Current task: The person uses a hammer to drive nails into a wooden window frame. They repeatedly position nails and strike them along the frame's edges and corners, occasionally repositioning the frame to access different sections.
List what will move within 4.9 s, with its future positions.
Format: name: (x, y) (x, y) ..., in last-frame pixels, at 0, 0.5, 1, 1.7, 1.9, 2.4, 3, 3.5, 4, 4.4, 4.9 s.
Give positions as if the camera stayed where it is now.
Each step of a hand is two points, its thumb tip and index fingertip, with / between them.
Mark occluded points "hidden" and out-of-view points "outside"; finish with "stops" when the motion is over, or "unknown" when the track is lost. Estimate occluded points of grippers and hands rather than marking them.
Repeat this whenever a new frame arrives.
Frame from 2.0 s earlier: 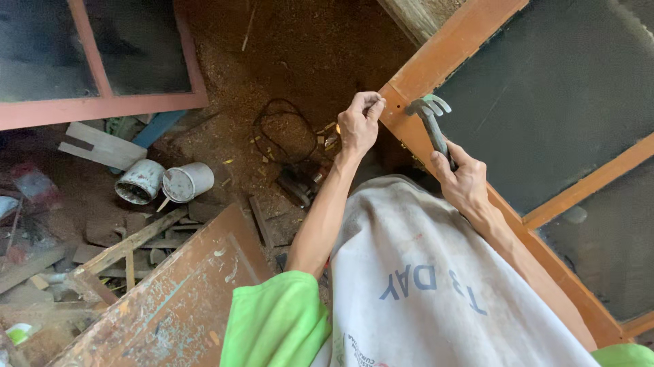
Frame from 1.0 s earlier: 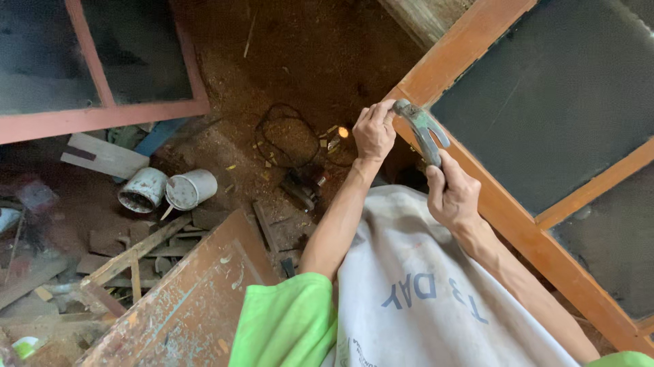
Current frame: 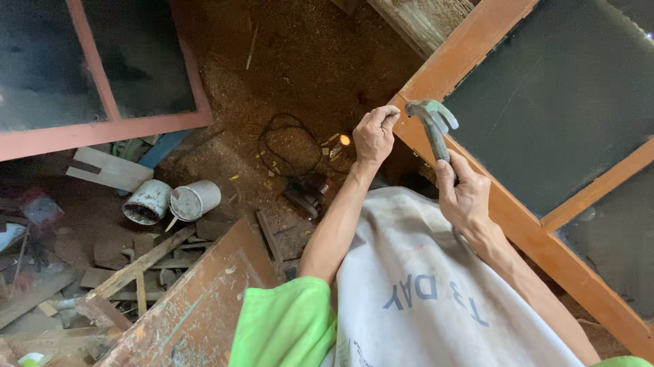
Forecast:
claw hammer: (439, 149) (420, 150) (423, 152) (434, 139) (423, 107) (440, 102) (520, 111) outside outside outside outside
orange wooden window frame with glass panes: (557, 163) (557, 163) (557, 163) (557, 163) (557, 163) (557, 163) (557, 163) (557, 163) (557, 163) (557, 163) outside
left hand: (397, 112)/(395, 109) (392, 118)/(395, 110) (396, 123)/(397, 118) (401, 120)/(401, 118) (404, 122)/(404, 116) (409, 107)/(422, 112) (442, 106)/(444, 100) outside outside outside outside
right hand: (439, 162)/(441, 151) (425, 168)/(425, 159) (425, 169)/(427, 161) (423, 153)/(435, 136) (408, 125)/(423, 118) (438, 120)/(447, 109) (510, 127)/(523, 122) outside outside outside outside

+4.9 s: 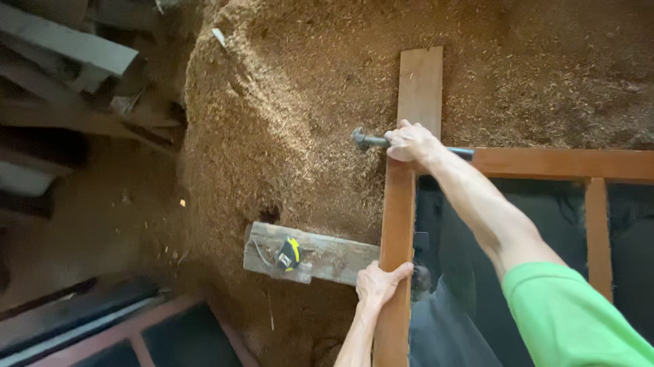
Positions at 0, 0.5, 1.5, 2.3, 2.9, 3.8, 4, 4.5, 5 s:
claw hammer: (393, 144) (442, 129) (426, 182) (442, 199) (420, 175) (410, 168) (402, 162) stops
orange wooden window frame with glass panes: (531, 255) (525, 267) (513, 247) stops
smooth narrow wooden plank: (420, 92) (480, 94) (464, 95) stops
left hand: (412, 267)/(385, 265) (406, 263)/(380, 263) (403, 267)/(396, 249) (386, 142)/(384, 140) (385, 144)/(383, 142) (386, 150)/(387, 144) (387, 152)/(389, 145) stops
right hand: (393, 146)/(393, 141) (437, 137)/(442, 139) (433, 199)/(433, 181) (442, 206)/(438, 193) (420, 184)/(419, 169) (416, 178)/(415, 159) (413, 178)/(411, 160) stops

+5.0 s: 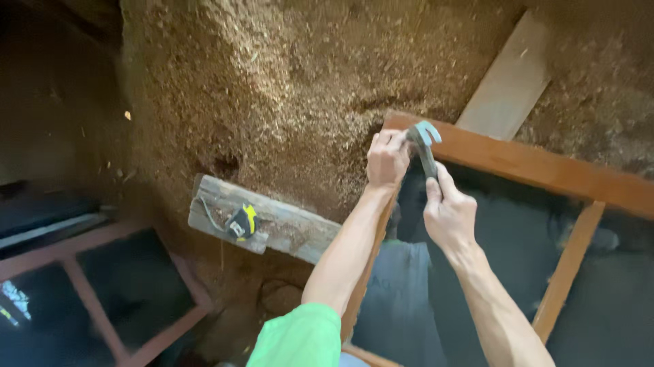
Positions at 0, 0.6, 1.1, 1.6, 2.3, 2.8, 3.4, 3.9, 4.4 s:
claw hammer: (429, 163) (430, 164) (437, 169) (439, 168) (421, 153) (434, 160) (417, 145) stops
small metal nail: hidden (402, 133) (409, 139) (400, 137) (393, 125) (388, 117) (391, 123) (394, 125) (397, 128)
left hand: (409, 141)/(409, 134) (405, 136)/(399, 117) (406, 134)/(405, 125) (393, 132)/(388, 133) (388, 127)/(381, 125) (391, 119)/(385, 116) (391, 122)/(389, 120) (396, 124)/(393, 122) (398, 127)/(396, 124)
right hand: (432, 180)/(433, 158) (432, 182)/(435, 162) (438, 183)/(443, 166) (440, 185)/(444, 167) (425, 169)/(431, 147) (432, 172)/(434, 154) (416, 161)/(421, 139) (418, 163)/(423, 142) (421, 162)/(425, 143)

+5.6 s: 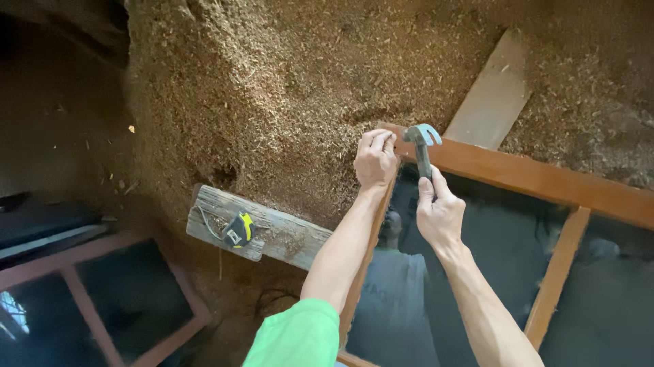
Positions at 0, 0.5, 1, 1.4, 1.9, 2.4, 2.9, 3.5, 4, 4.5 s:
claw hammer: (424, 165) (438, 202) (573, 330) outside outside outside outside outside outside outside
small metal nail: (392, 137) hidden hidden hidden (619, 337) outside outside outside outside outside
left hand: (392, 135)/(389, 134) (385, 133)/(381, 134) (471, 189)/(472, 190) (590, 322)/(588, 318) (624, 340)/(617, 335) outside outside outside outside outside
right hand: (422, 178)/(428, 162) (437, 214)/(440, 200) (567, 338)/(572, 325) outside outside outside outside outside outside outside

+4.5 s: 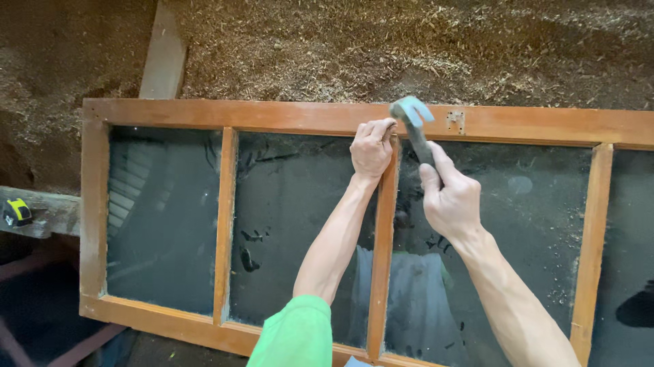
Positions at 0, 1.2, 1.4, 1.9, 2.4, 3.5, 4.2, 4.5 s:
claw hammer: (421, 146) (414, 147) (415, 156) (414, 150) (429, 160) outside outside outside
small metal nail: (394, 128) hidden hidden hidden (396, 135) hidden outside (623, 365)
left hand: (391, 127)/(391, 121) (391, 133)/(393, 127) (392, 132)/(392, 127) (394, 135)/(394, 129) (394, 134)/(392, 130) (372, 214)/(369, 207) outside outside/(626, 363)
right hand: (423, 165)/(428, 140) (420, 172)/(423, 147) (419, 173)/(424, 149) (418, 176)/(418, 154) (431, 182)/(435, 161) outside outside outside

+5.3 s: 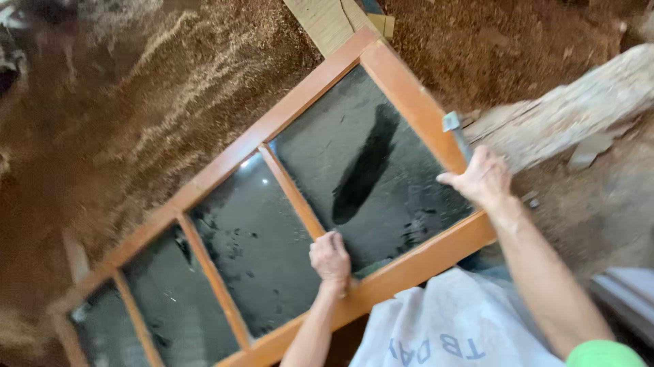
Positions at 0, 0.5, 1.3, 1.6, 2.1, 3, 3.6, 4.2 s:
claw hammer: (464, 146) (470, 154) (478, 155) (432, 114) (426, 88) (416, 84) (389, 64) (385, 60)
orange wooden window frame with glass panes: (276, 219) (254, 232) (264, 254) (242, 218) (256, 222) stops
left hand: (337, 234)/(334, 234) (414, 228)/(411, 228) (347, 176)/(346, 176) (296, 89)/(293, 92) (281, 86)/(278, 95) (295, 72)/(294, 74) (343, 50)/(340, 49) (344, 44)/(341, 43)
right hand: (441, 178)/(481, 152) (452, 175)/(482, 153) (465, 164)/(484, 170) (416, 113)/(422, 111) (413, 90)/(425, 100) (399, 88)/(412, 84) (388, 61)/(388, 65) (383, 60)/(381, 62)

